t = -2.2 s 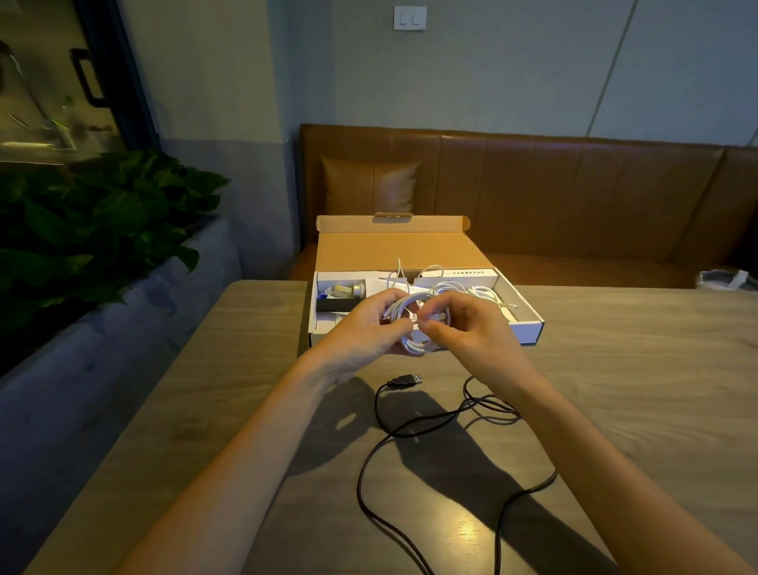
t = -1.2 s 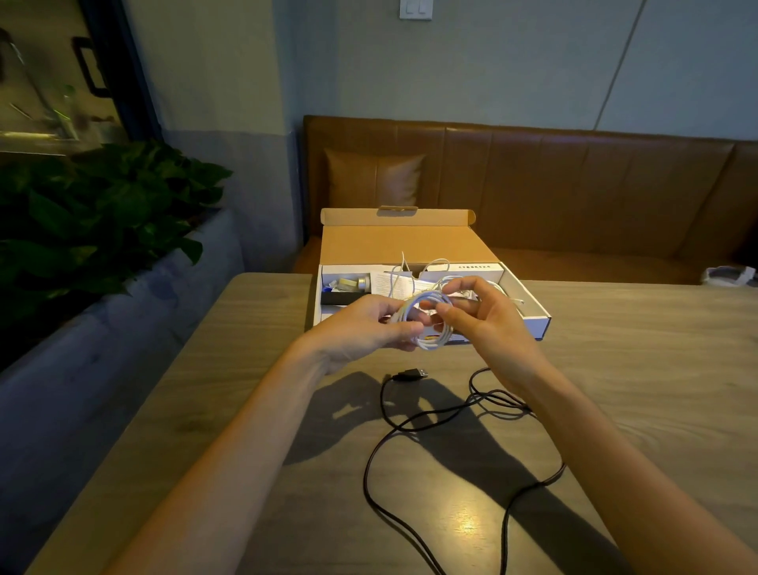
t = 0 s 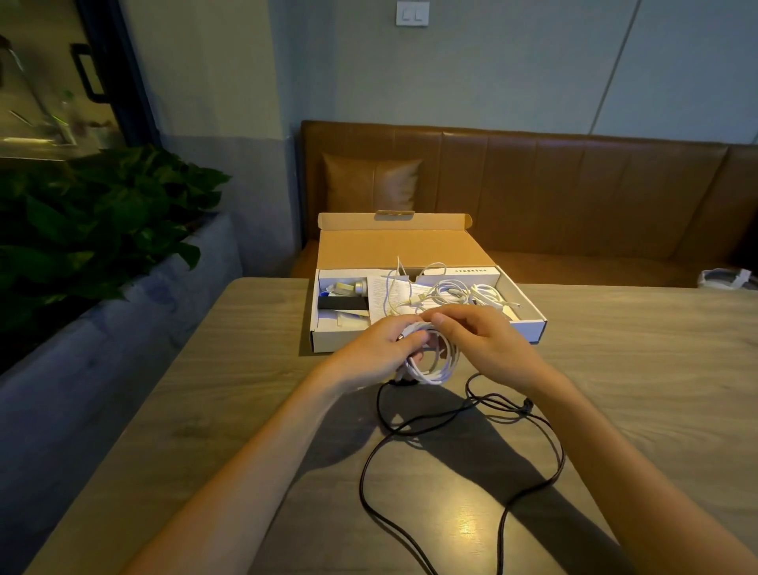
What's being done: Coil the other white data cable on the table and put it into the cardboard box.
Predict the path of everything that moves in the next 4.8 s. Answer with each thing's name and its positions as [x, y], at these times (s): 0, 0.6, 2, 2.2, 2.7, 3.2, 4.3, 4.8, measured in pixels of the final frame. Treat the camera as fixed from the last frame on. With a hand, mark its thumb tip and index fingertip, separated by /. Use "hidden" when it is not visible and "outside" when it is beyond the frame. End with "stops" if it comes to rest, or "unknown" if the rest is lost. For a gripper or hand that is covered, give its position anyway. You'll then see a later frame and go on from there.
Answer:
white data cable: [429, 352] [412, 335] [431, 327] [428, 330] [424, 332] [455, 318] [502, 304] [504, 303]
white data cable: [402, 295] [402, 295] [402, 295] [402, 295] [402, 295] [402, 295] [402, 295] [466, 269]
left hand: [427, 328]/[441, 333] [414, 310]/[412, 310] [453, 343]/[450, 300] [423, 328]/[437, 297] [415, 320]/[428, 314] [453, 313]/[451, 291] [497, 307]/[486, 303] [407, 290]/[415, 287]
right hand: [432, 315]/[419, 314] [447, 311]/[440, 313] [436, 314]/[439, 308] [437, 307]/[443, 306] [437, 324]/[437, 311] [464, 303]/[459, 306] [509, 308]/[512, 302] [443, 290]/[438, 289]

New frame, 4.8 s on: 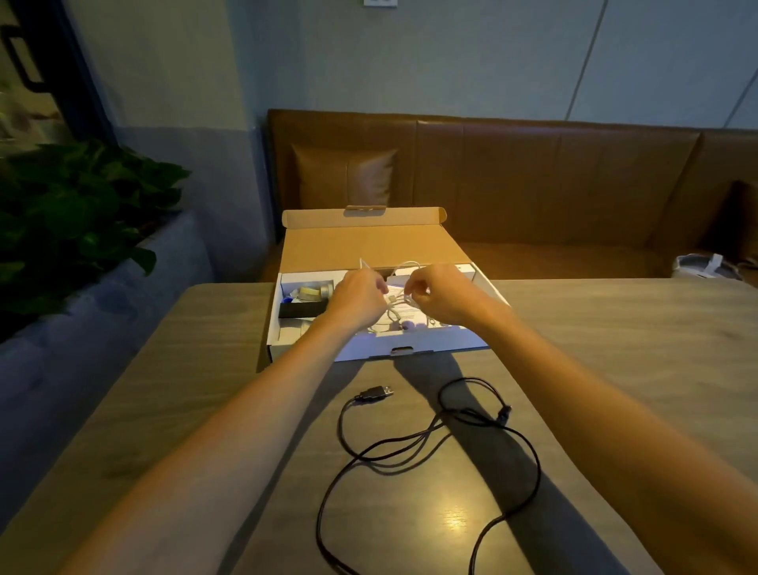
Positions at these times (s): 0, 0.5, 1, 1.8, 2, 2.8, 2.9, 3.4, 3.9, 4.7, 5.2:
white data cable: [396, 306] [360, 306] [361, 278] [309, 327] [323, 347] [335, 371] [337, 372] [345, 408] [358, 416] [317, 457] [377, 428]
left hand: [375, 295]/[384, 290] [355, 310]/[361, 308] [354, 271]/[364, 280] [330, 278]/[345, 289] [340, 304]/[359, 302] [354, 352]/[370, 335] [352, 368]/[359, 350] [345, 311]/[339, 297] [337, 366]/[347, 380] [339, 270]/[374, 292] [340, 328]/[360, 350]
right hand: [413, 293]/[408, 292] [376, 307]/[384, 296] [371, 256]/[380, 252] [359, 296]/[357, 287] [360, 320]/[357, 316] [365, 322]/[360, 308] [365, 321]/[366, 311] [370, 336]/[357, 335] [397, 295]/[382, 285] [358, 311]/[352, 337] [373, 313]/[368, 317]

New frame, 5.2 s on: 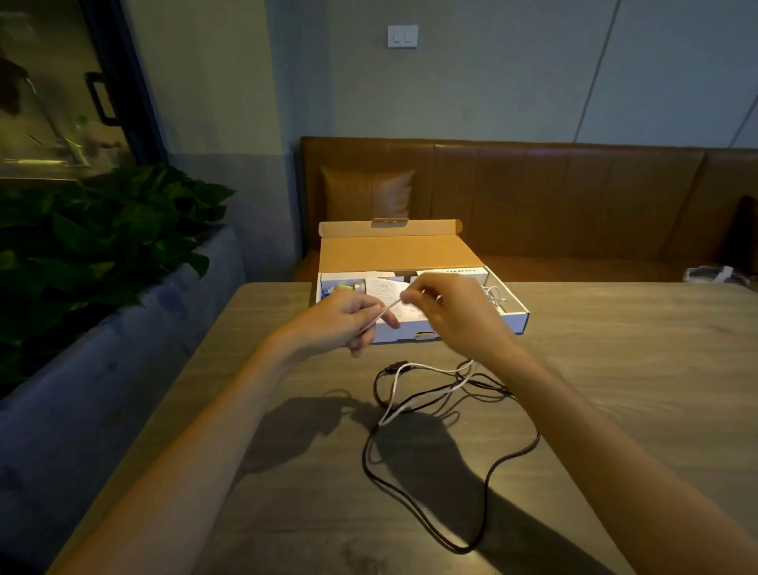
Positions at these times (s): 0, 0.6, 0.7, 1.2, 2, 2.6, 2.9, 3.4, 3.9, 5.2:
white data cable: [415, 362] [378, 363] [369, 359] [376, 307] [366, 289] [370, 284] [367, 285] [376, 290] [396, 293] [383, 304]
left hand: [381, 302]/[396, 320] [383, 294]/[392, 315] [379, 295]/[393, 309] [365, 269]/[394, 263] [365, 264]/[384, 261] [357, 267]/[385, 262] [348, 263]/[373, 268] [357, 263]/[377, 285] [388, 272]/[385, 299] [366, 281]/[372, 295]
right hand: [407, 290]/[402, 295] [387, 302]/[388, 313] [387, 296]/[387, 304] [387, 315]/[378, 320] [374, 316]/[371, 328] [391, 300]/[387, 319] [381, 302]/[391, 308] [385, 302]/[394, 303] [401, 301]/[412, 290] [401, 311]/[392, 312]

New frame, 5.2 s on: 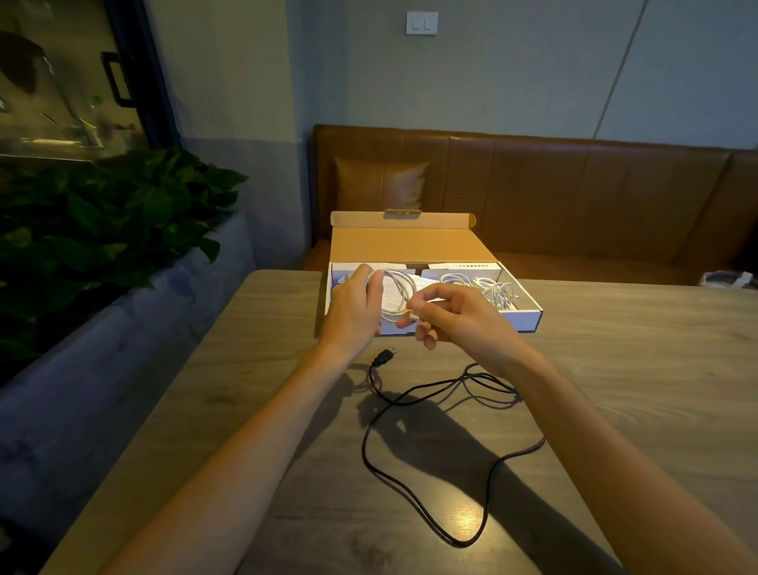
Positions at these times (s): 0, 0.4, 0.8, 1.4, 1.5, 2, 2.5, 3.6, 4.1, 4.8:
white data cable: [397, 295] [402, 288] [406, 292] [385, 278] [392, 280] [400, 283] [400, 292] [393, 288] [402, 291] [412, 296]
left hand: [380, 271]/[386, 286] [386, 262]/[390, 283] [382, 262]/[392, 279] [361, 254]/[378, 263] [371, 262]/[387, 257] [400, 263]/[403, 262] [395, 270]/[401, 267] [378, 272]/[385, 263] [411, 302]/[405, 277] [419, 314]/[414, 312]
right hand: [415, 303]/[406, 304] [400, 293]/[404, 290] [396, 292]/[389, 297] [390, 317]/[375, 319] [398, 313]/[383, 301] [429, 284]/[411, 292] [432, 285]/[413, 289] [400, 293]/[396, 285] [406, 293]/[413, 274] [421, 283]/[420, 276]

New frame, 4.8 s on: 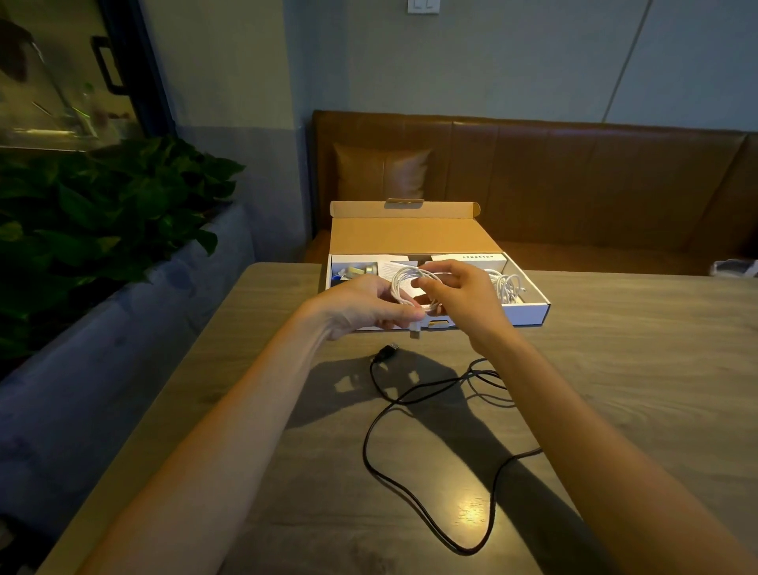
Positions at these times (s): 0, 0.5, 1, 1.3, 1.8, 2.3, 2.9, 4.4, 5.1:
white data cable: [415, 290] [424, 265] [416, 268] [415, 278] [404, 270] [391, 268] [397, 264] [419, 286] [422, 293]
left hand: [421, 310]/[417, 307] [413, 281]/[409, 259] [408, 276]/[410, 254] [402, 276]/[408, 260] [386, 253]/[397, 244] [370, 244]/[384, 241] [397, 243]/[392, 245] [411, 277]/[418, 275] [412, 284]/[412, 271]
right hand: [424, 277]/[422, 270] [434, 272]/[439, 258] [433, 260]/[434, 267] [418, 270]/[423, 260] [419, 266]/[401, 282] [430, 269]/[417, 278] [422, 257]/[428, 248] [430, 287]/[423, 283] [428, 297]/[433, 289]

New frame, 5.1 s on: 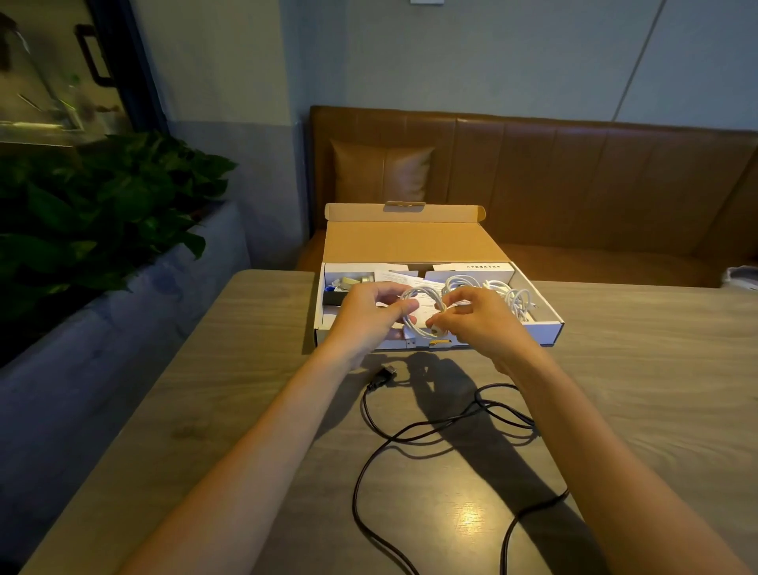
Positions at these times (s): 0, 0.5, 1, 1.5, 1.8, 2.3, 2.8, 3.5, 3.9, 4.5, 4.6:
white data cable: [423, 312] [415, 280] [411, 288] [413, 289] [412, 282] [414, 282] [414, 275] [423, 285] [427, 295] [421, 285] [422, 289]
left hand: [411, 302]/[412, 286] [407, 267]/[402, 260] [411, 278]/[400, 274] [406, 286]/[395, 282] [409, 255]/[403, 273] [418, 261]/[412, 278] [410, 245]/[410, 258] [417, 243]/[429, 269] [417, 260]/[428, 282] [410, 249]/[417, 272] [412, 250]/[415, 277]
right hand: [430, 317]/[435, 308] [431, 273]/[429, 273] [417, 295]/[421, 292] [440, 294]/[428, 287] [429, 279]/[424, 270] [446, 250]/[450, 244] [429, 278]/[439, 267] [422, 279]/[425, 264] [421, 280]/[414, 284] [435, 264]/[422, 269] [436, 269]/[424, 270]

